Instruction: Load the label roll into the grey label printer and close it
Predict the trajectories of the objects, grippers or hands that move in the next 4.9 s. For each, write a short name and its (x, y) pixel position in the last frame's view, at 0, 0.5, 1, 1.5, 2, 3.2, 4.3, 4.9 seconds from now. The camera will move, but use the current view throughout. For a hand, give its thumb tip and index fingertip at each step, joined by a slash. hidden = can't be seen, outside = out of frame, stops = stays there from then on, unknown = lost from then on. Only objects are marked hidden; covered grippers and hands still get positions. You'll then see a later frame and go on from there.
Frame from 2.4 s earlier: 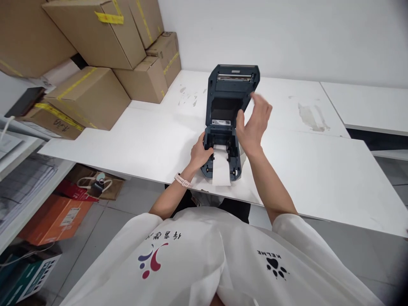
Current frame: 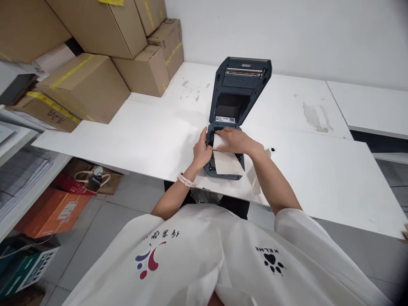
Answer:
grey label printer: (228, 128) (228, 128) (229, 128) (228, 138) (226, 148) (226, 149) (229, 148) (229, 130)
left hand: (210, 148)/(206, 127) (212, 146)/(209, 128) (221, 164)/(208, 144) (203, 160)/(198, 146) unknown
right hand: (220, 150)/(216, 137) (217, 171)/(214, 159) (244, 142)/(240, 132) (281, 113)/(250, 98) (235, 161)/(239, 146) (227, 156)/(248, 135) (259, 148)/(250, 136) (286, 49)/(274, 51)

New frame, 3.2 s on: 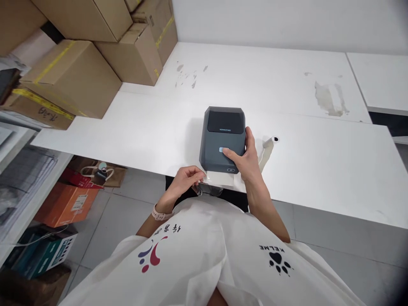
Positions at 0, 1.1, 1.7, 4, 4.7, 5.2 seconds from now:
grey label printer: (223, 140) (226, 140) (226, 119) (226, 116) stops
small white label roll: (273, 141) (273, 141) (273, 141) (219, 130) (218, 141) (220, 141)
left hand: (205, 171)/(203, 177) (201, 158)/(203, 139) (211, 140)/(205, 122) (207, 140)/(208, 121) (212, 138)/(206, 120) (214, 137)/(206, 121)
right hand: (224, 148)/(248, 124) (258, 139)/(250, 125) (295, 8)/(279, 15) (223, 135)/(215, 130) (205, 173)/(207, 158) (208, 182)/(207, 159)

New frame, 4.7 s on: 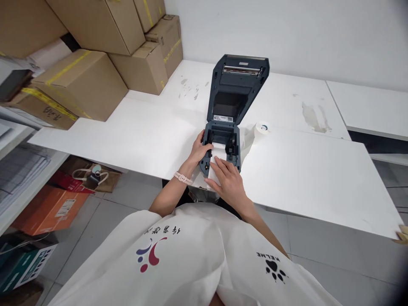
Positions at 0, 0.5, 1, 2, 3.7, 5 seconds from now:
grey label printer: (226, 126) (226, 125) (226, 126) (223, 146) (227, 127) (225, 126)
small white label roll: (219, 148) (220, 148) (220, 147) (220, 147) (220, 147) (275, 153)
left hand: (213, 145)/(207, 129) (215, 144)/(208, 129) (214, 170)/(201, 152) (213, 157)/(208, 147) (212, 140)/(207, 123) (208, 146)/(202, 124)
right hand: (206, 178)/(208, 163) (207, 187)/(208, 164) (281, 60)/(258, 59) (231, 161)/(237, 149) (257, 98)/(264, 78) (268, 159)/(267, 153)

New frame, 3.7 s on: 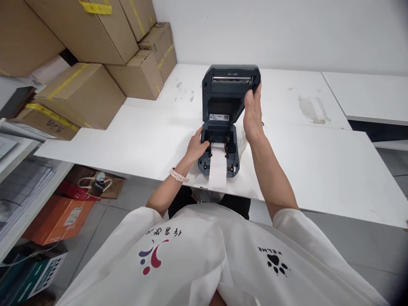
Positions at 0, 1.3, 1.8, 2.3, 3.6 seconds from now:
large white label roll: (257, 128) (257, 128) (259, 127) (222, 133) (218, 141)
small white label roll: (218, 146) (272, 148) (266, 147) stops
right hand: (249, 96)/(255, 76) (266, 155)/(265, 149) (256, 137)/(258, 119) (224, 143)/(219, 127) (213, 174)/(208, 163)

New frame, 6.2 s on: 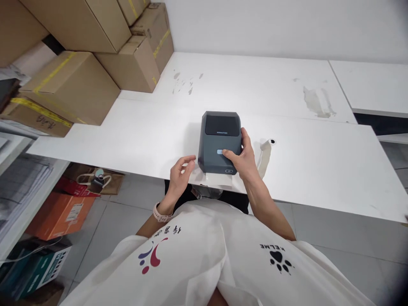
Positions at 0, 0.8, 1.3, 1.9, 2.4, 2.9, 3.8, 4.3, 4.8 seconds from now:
grey label printer: (221, 143) (223, 137) (223, 120) (223, 112) (221, 121) stops
large white label roll: hidden hidden (219, 137) (225, 136) (259, 125) stops
small white label roll: (270, 143) (270, 143) (270, 143) (270, 143) (270, 143) (270, 146) (216, 139) stops
left hand: (195, 161)/(196, 159) (192, 147)/(198, 131) (206, 143)/(201, 128) (204, 143)/(203, 129) (204, 143)/(203, 129) (204, 143)/(203, 129) (205, 142)/(203, 129) (212, 139)/(203, 126) (218, 170)/(198, 147)
right hand: (222, 149)/(242, 125) (258, 141)/(248, 124) (233, 102)/(245, 72) (229, 147)/(215, 118) (255, 135)/(255, 117) (266, 152)/(261, 144) (217, 157)/(209, 155) (213, 180)/(210, 163) (277, 42)/(255, 35)

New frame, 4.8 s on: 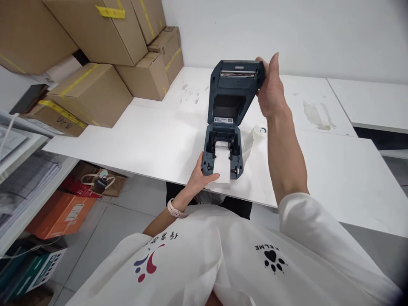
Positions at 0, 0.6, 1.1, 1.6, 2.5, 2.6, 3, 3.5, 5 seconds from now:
grey label printer: (226, 127) (224, 149) (224, 148) (224, 148) (227, 144) (227, 140) (227, 128) stops
left hand: (221, 173)/(203, 151) (215, 154)/(207, 144) (216, 160)/(211, 149) (222, 178)/(220, 188) (202, 152)/(206, 138) (198, 141)/(206, 129) (214, 145)/(207, 131) (208, 148)/(207, 128) (208, 148)/(205, 129)
right hand: (276, 63)/(257, 56) (236, 160)/(250, 142) (234, 161)/(238, 148) (234, 160)/(240, 146) (254, 151)/(247, 135) (262, 140)/(250, 125) (251, 107)/(255, 93) (224, 147)/(217, 146) unknown

